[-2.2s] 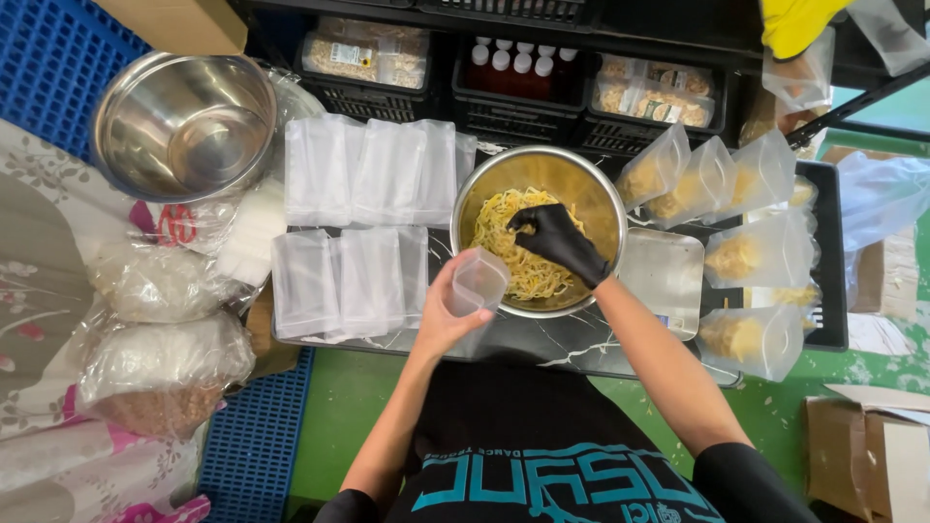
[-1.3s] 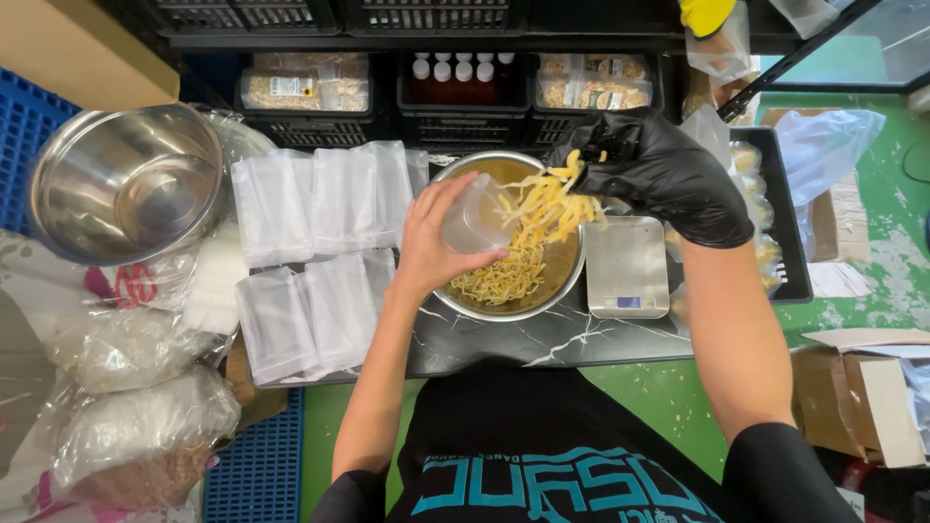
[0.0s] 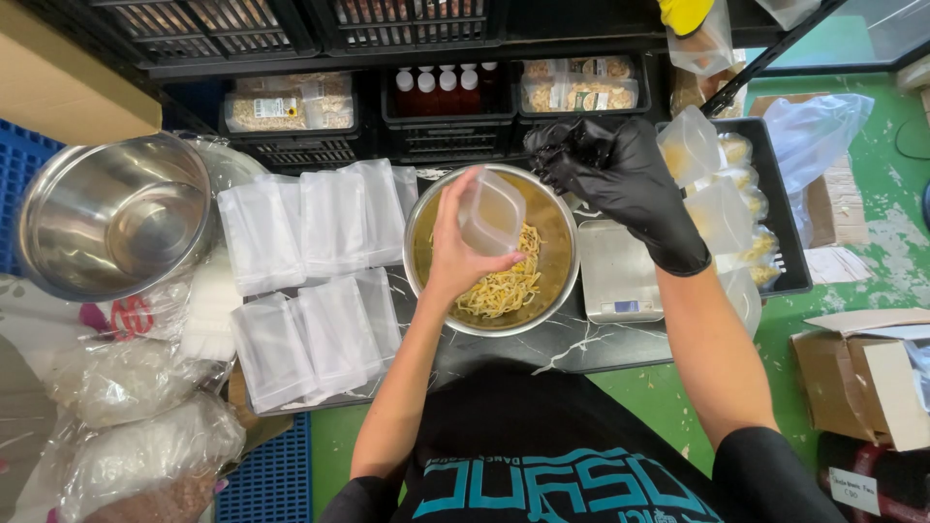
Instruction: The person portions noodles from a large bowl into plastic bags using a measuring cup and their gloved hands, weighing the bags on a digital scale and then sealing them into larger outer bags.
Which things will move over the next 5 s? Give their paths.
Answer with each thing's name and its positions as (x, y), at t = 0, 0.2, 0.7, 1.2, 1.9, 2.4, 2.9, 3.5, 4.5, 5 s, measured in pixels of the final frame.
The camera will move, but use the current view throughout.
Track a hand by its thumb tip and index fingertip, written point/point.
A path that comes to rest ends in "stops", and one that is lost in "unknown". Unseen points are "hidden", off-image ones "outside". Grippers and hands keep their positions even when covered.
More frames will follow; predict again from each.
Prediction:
translucent plastic pouch: (491, 215) (461, 218) (441, 219) (440, 226) (426, 228) (458, 230) (479, 228) (497, 234) (476, 234) (497, 227)
handful of yellow noodles: hidden hidden hidden hidden (497, 224) (537, 194) (496, 219) (502, 232) (471, 224) (497, 227)
left hand: (524, 258)/(471, 166) (485, 254)/(436, 163) (452, 245)/(412, 167) (470, 258)/(418, 175) (458, 254)/(407, 186) (491, 265)/(443, 185) (509, 266)/(466, 184) (523, 269)/(485, 194) (488, 254)/(456, 189) (518, 259)/(486, 190)
right hand: (533, 151)/(537, 144) (532, 172)/(529, 164) (472, 269)/(476, 248) (463, 265)/(463, 250) (522, 204)/(520, 189) (546, 182)/(536, 164) (492, 219)/(503, 208) (501, 223)/(509, 209) (525, 164)/(517, 166) (576, 176)/(563, 174)

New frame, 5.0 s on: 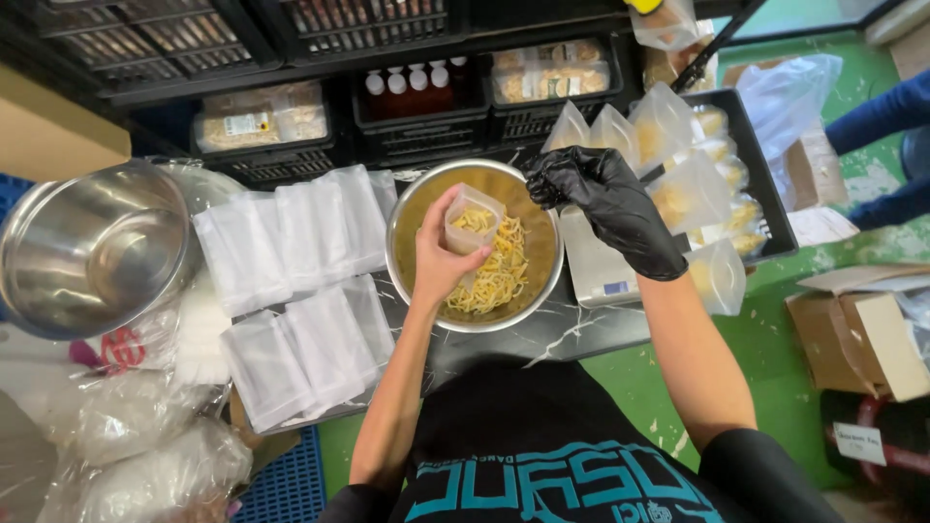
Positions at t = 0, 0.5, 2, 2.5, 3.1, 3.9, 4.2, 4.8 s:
translucent plastic pouch: (474, 222) (639, 212) (643, 229) (631, 235) (641, 249) (658, 234) (569, 234) (465, 270)
handful of yellow noodles: (474, 222) (639, 214) (646, 229) (641, 230) (642, 236) (644, 246) (566, 248) (452, 287)
left hand: (498, 253)/(459, 186) (653, 263)/(627, 167) (498, 214)/(515, 219) (624, 280)/(601, 206) (618, 292)/(622, 204) (634, 264)/(631, 231) (577, 242)/(565, 218) (473, 274)/(474, 256)
right hand: (545, 164)/(532, 163) (707, 189)/(700, 176) (700, 219)/(696, 204) (637, 220)/(639, 215) (635, 225)/(631, 220) (686, 197)/(674, 200) (587, 181)/(588, 194) (500, 181)/(483, 183)

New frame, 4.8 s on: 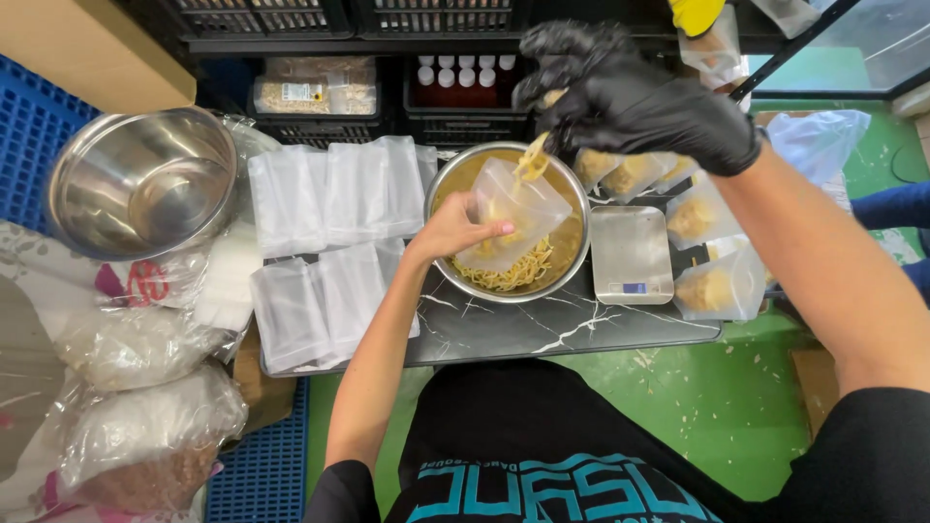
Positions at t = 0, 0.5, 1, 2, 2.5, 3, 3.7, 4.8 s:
translucent plastic pouch: (513, 212) (459, 215) (505, 211) (514, 203) (510, 216) (495, 205) (649, 230) (636, 233)
handful of yellow noodles: (498, 227) (446, 228) (496, 220) (511, 207) (503, 217) (498, 204) hidden hidden
left hand: (512, 231)/(512, 218) (469, 231)/(460, 222) (507, 232)/(500, 220) (520, 221)/(515, 207) (511, 229)/(509, 217) (510, 232)/(507, 190) (673, 246)/(653, 205) (831, 410)/(803, 417)
right hand: (557, 135)/(540, 138) (519, 191)/(531, 169) (527, 203)/(523, 184) (542, 170)/(548, 168) (590, 99)/(567, 96) (592, 148)/(578, 124) (841, 236)/(845, 220) outside

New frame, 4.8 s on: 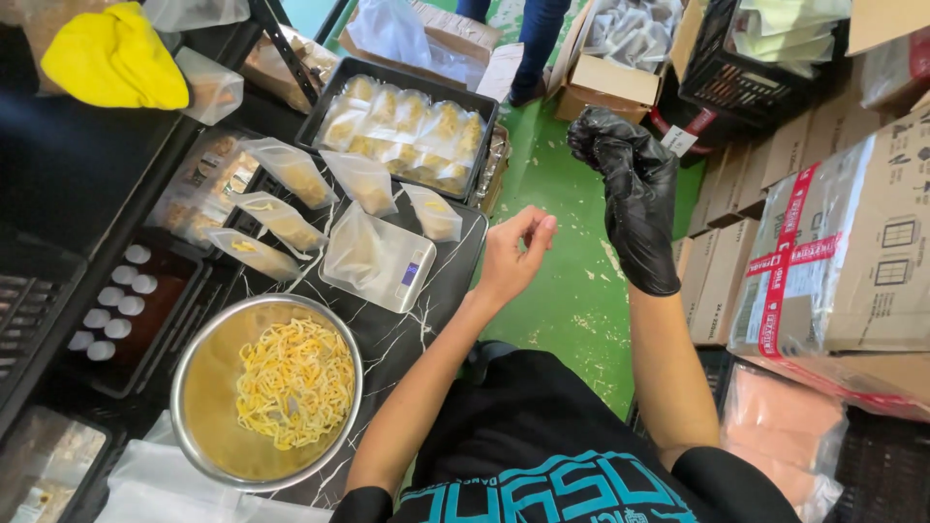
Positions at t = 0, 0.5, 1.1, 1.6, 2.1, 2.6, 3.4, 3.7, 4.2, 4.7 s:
translucent plastic pouch: (363, 253) (363, 253) (363, 253) (356, 257) (364, 261) (357, 259) (322, 263) (324, 261) (306, 274) (231, 320)
left hand: (550, 222)/(549, 241) (372, 297)/(372, 301) (288, 354)/(314, 363) (400, 281)/(317, 291) (412, 272)/(340, 285) (390, 250)/(316, 261) (353, 253)/(283, 238) (353, 254)/(283, 238) (342, 271)/(262, 252) (285, 318)/(161, 320)
right hand: (574, 138)/(577, 119) (484, 107)/(481, 96) (364, 182)/(358, 169) (351, 137)/(341, 134) (314, 175)/(292, 165) (339, 201)/(319, 198) (331, 270)/(330, 254) (301, 278)/(303, 259) (270, 292)/(275, 269) (236, 336)/(243, 308)

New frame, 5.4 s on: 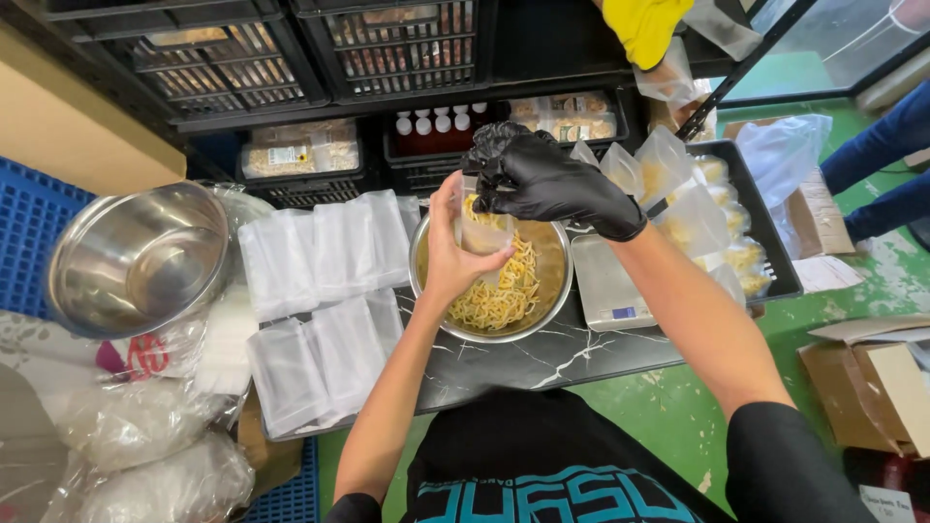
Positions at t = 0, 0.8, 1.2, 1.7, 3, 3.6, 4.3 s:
translucent plastic pouch: (485, 224) (504, 264) (499, 267) (460, 263) (521, 242) (648, 252) (629, 262)
left hand: (518, 250)/(456, 168) (521, 268)/(491, 203) (519, 272)/(485, 205) (480, 278)/(437, 206) (544, 264)/(511, 190) (667, 250)/(628, 211) (610, 240)/(605, 225)
right hand: (461, 213)/(489, 183) (494, 225)/(501, 202) (528, 186)/(529, 158) (501, 231)/(514, 214) (561, 164)/(571, 145) (731, 234)/(730, 225) (735, 249)/(731, 242)

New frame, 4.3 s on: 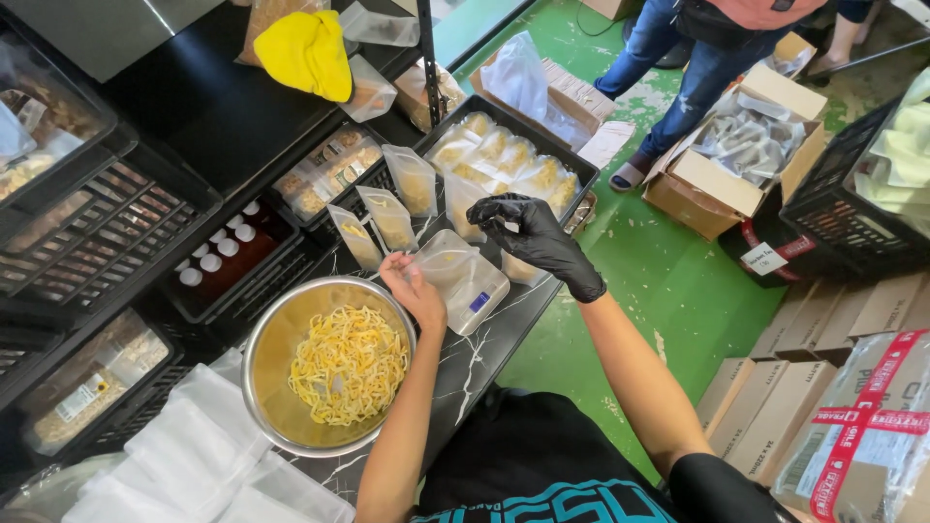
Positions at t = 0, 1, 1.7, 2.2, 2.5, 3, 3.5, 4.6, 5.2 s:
left hand: (411, 265)/(399, 255) (386, 271)/(404, 281) (401, 272)/(411, 291) (407, 271)/(410, 281) (404, 270)/(411, 281) (396, 273)/(412, 282) (388, 275)/(391, 276) (195, 469)/(212, 457) (263, 410)/(280, 399)
right hand: (481, 223)/(473, 219) (505, 227)/(511, 204) (510, 238)/(511, 210) (527, 226)/(533, 212) (516, 229)/(530, 208) (523, 228)/(534, 211) (539, 212)/(544, 205) (344, 332)/(335, 311) (326, 352)/(312, 327)

